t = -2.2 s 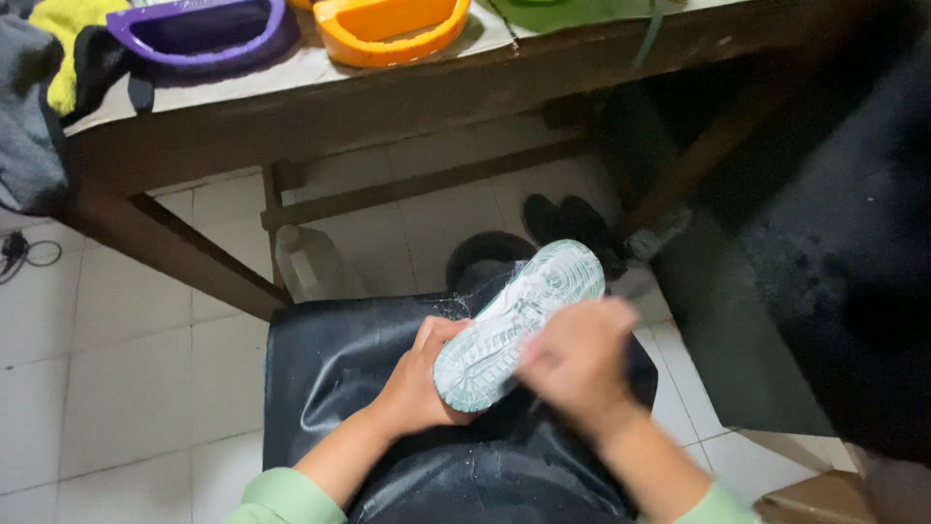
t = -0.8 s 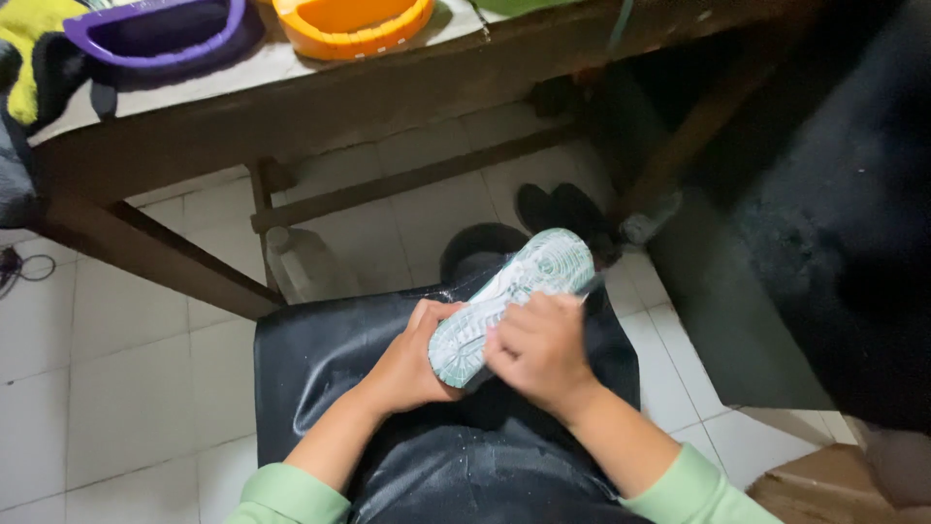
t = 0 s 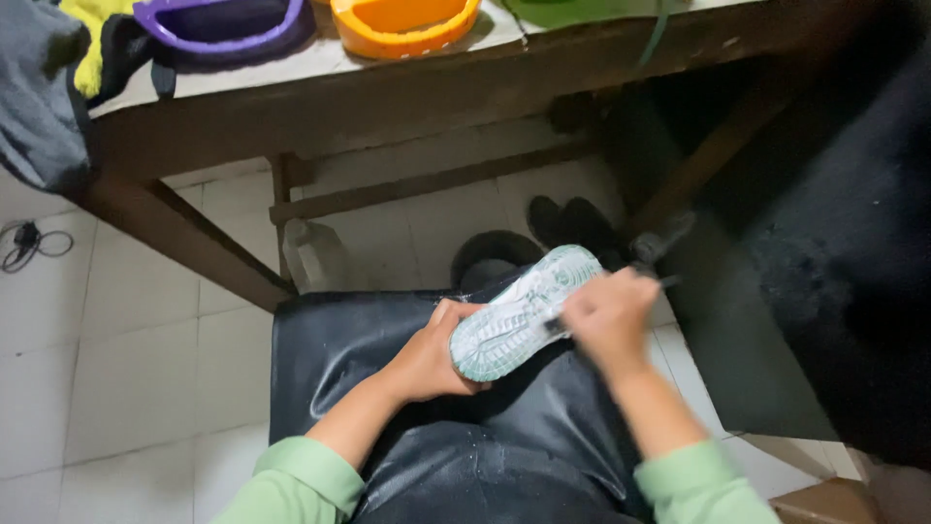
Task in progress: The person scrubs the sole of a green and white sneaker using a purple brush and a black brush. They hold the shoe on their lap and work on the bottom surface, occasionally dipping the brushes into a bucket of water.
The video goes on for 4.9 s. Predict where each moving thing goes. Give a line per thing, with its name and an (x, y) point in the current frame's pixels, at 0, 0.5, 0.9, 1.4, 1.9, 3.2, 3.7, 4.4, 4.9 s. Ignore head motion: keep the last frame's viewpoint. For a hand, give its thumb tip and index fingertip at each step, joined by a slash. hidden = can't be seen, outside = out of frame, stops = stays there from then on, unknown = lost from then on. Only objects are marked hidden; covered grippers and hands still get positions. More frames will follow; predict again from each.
green and white sneaker: (525, 313) (523, 311) (527, 313) (523, 312) (524, 313) (503, 318) (504, 320) (485, 328) (492, 329)
thin black brush: (611, 303) (573, 316) (529, 337) (562, 295) (531, 311) (580, 306) (625, 292) (586, 305) (617, 278)
left hand: (487, 390)/(485, 313) (489, 387)/(484, 312) (487, 394)/(482, 319) (488, 391)/(483, 316) (481, 394)/(480, 319) (456, 395)/(463, 320) (459, 399)/(461, 319) (434, 397)/(452, 319) (442, 398)/(455, 320)
right hand: (579, 293)/(586, 316) (543, 305)/(549, 331) (487, 337)/(504, 365) (525, 287)/(538, 313) (501, 301)/(511, 325) (547, 311)/(549, 330) (595, 287)/(598, 299) (551, 296)/(566, 321) (580, 275)/(583, 283)

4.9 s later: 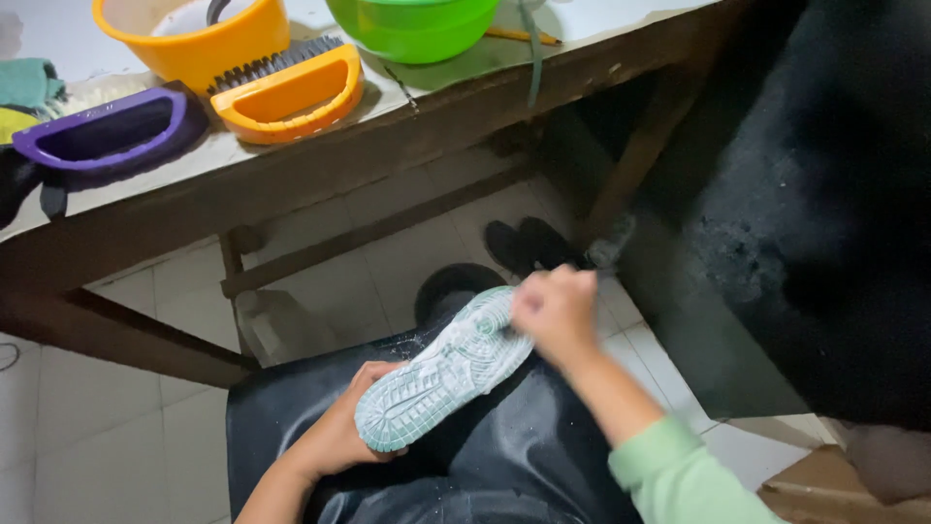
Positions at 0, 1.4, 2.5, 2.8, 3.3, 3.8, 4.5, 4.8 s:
green and white sneaker: (445, 371) (445, 375) (452, 373) (450, 377) (456, 385) (457, 382) (462, 375) (477, 373)
thin black brush: (556, 298) (552, 316) (521, 278) (508, 292) (520, 277) (535, 295) (580, 283) (581, 318)
left hand: (404, 453)/(406, 369) (407, 464)/(411, 378) (402, 453)/(415, 366) (401, 453)/(415, 368) (422, 456)/(425, 368) (415, 464)/(420, 375) (422, 467)/(416, 377) (439, 481)/(439, 374)
right hand: (521, 301)/(525, 308) (518, 315)/(530, 335) (479, 277)/(490, 286) (472, 300)/(492, 315) (475, 285)/(485, 297) (502, 289)/(514, 312) (543, 262)/(562, 280) (537, 288)/(527, 299)

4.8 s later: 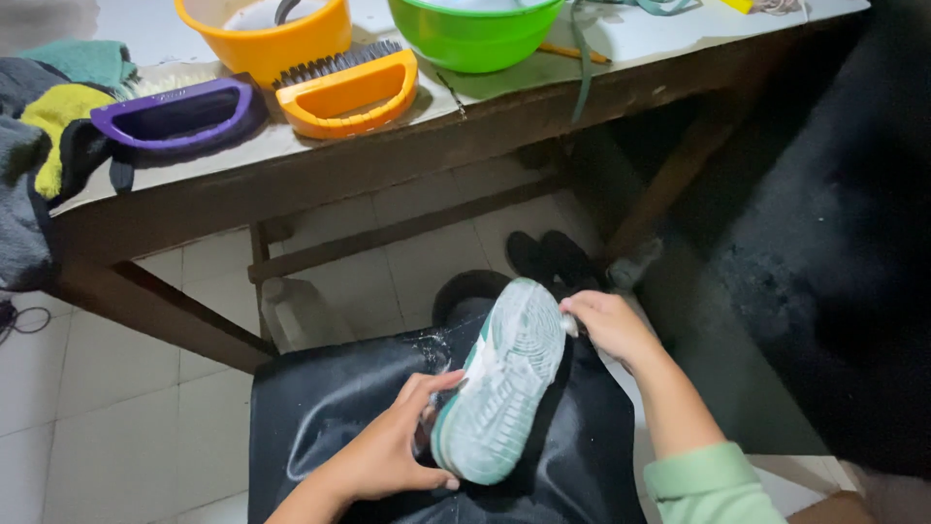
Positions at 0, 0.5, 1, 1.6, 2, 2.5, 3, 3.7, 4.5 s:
green and white sneaker: (500, 381) (499, 388) (492, 392) (489, 409) (491, 399) (484, 399) (481, 400) (484, 393) (476, 396)
thin black brush: (608, 338) (583, 308) (552, 291) (498, 264) (528, 223) (530, 223) (515, 235) (513, 264) (523, 252)
left hand: (457, 484)/(464, 377) (432, 307)/(464, 318) (435, 269)/(497, 266) (433, 277)/(496, 285) (432, 281)/(491, 288) (427, 283)/(481, 291) (420, 282)/(478, 294) (400, 273)/(450, 274) (406, 268)/(455, 272)
right hand: (566, 303)/(555, 313) (527, 274)/(518, 270) (499, 298)/(512, 293) (435, 296)/(456, 297) (465, 240)/(485, 246) (467, 237)/(489, 244) (452, 242)/(472, 247) (435, 276)/(473, 303) (471, 244)/(497, 268)

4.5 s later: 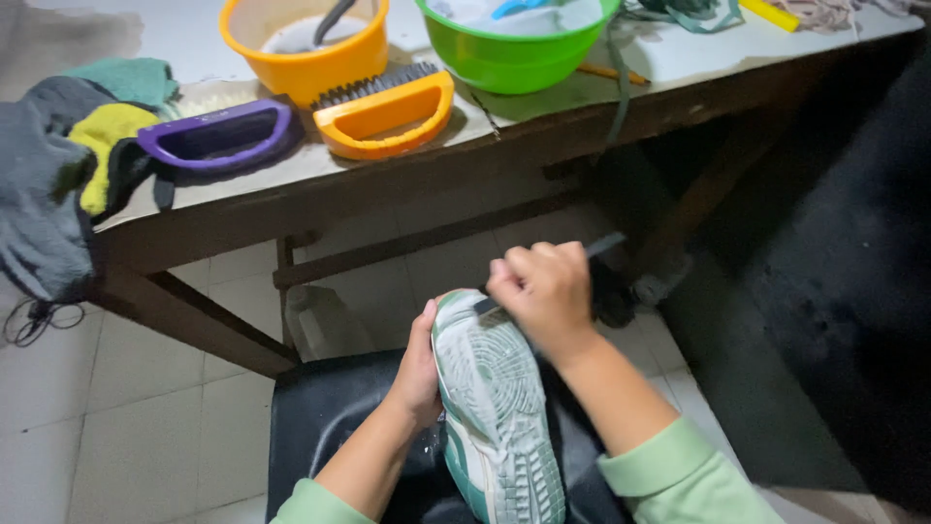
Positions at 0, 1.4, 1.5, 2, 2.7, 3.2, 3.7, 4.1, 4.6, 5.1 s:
thin black brush: (548, 272) (544, 288) (569, 281) (545, 280) (560, 275) (527, 287) (550, 300) (573, 332) (548, 314) (541, 302)
left hand: (428, 285)/(477, 289) (431, 309)/(474, 301) (425, 308)/(468, 302) (442, 286)/(475, 280) (435, 294)/(470, 286) (441, 296)/(479, 285) (435, 298)/(472, 289) (427, 292)/(464, 284) (434, 299)/(473, 291) (435, 300)/(474, 293)
right hand: (495, 263)/(521, 288) (496, 272)/(520, 299) (522, 268)/(541, 292) (497, 264)/(524, 284) (516, 259)/(541, 283) (469, 269)/(495, 295) (501, 277)/(524, 305) (541, 336)/(529, 327) (513, 325)/(489, 324) (506, 324)/(486, 321)

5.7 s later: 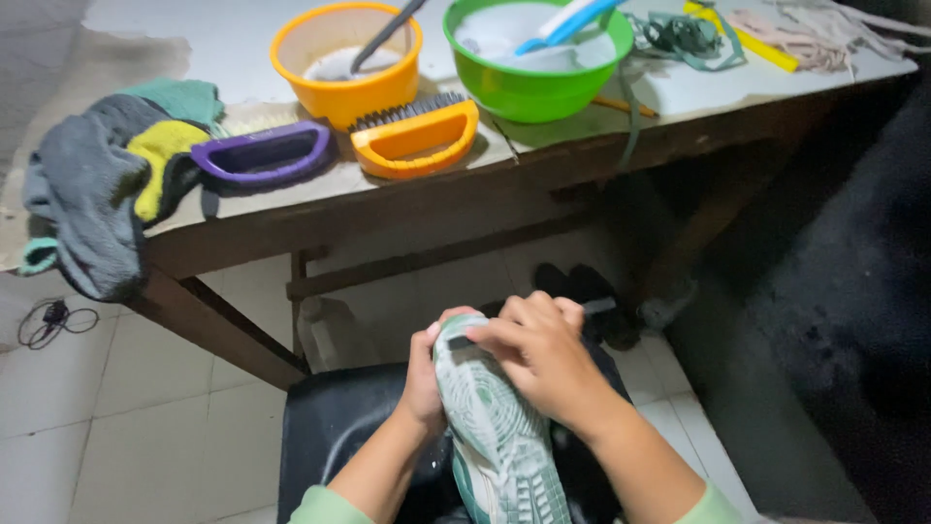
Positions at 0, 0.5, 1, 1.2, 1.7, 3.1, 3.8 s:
green and white sneaker: (499, 434) (488, 411) (488, 414) (488, 415) (486, 415) (484, 427) (483, 419)
thin black brush: (531, 323) (551, 319) (521, 311) (531, 318) (536, 319) (520, 343) (518, 340)
left hand: (438, 321)/(480, 312) (429, 323)/(470, 316) (427, 323)/(466, 315) (431, 322)/(470, 316) (427, 321)/(467, 316) (415, 329)/(457, 320) (422, 327)/(463, 319)
right hand: (488, 351)/(477, 348) (509, 348)/(488, 336) (481, 342)/(460, 331) (485, 344)/(468, 336) (499, 350)/(476, 339) (487, 372)/(457, 351) (480, 361)/(460, 346)

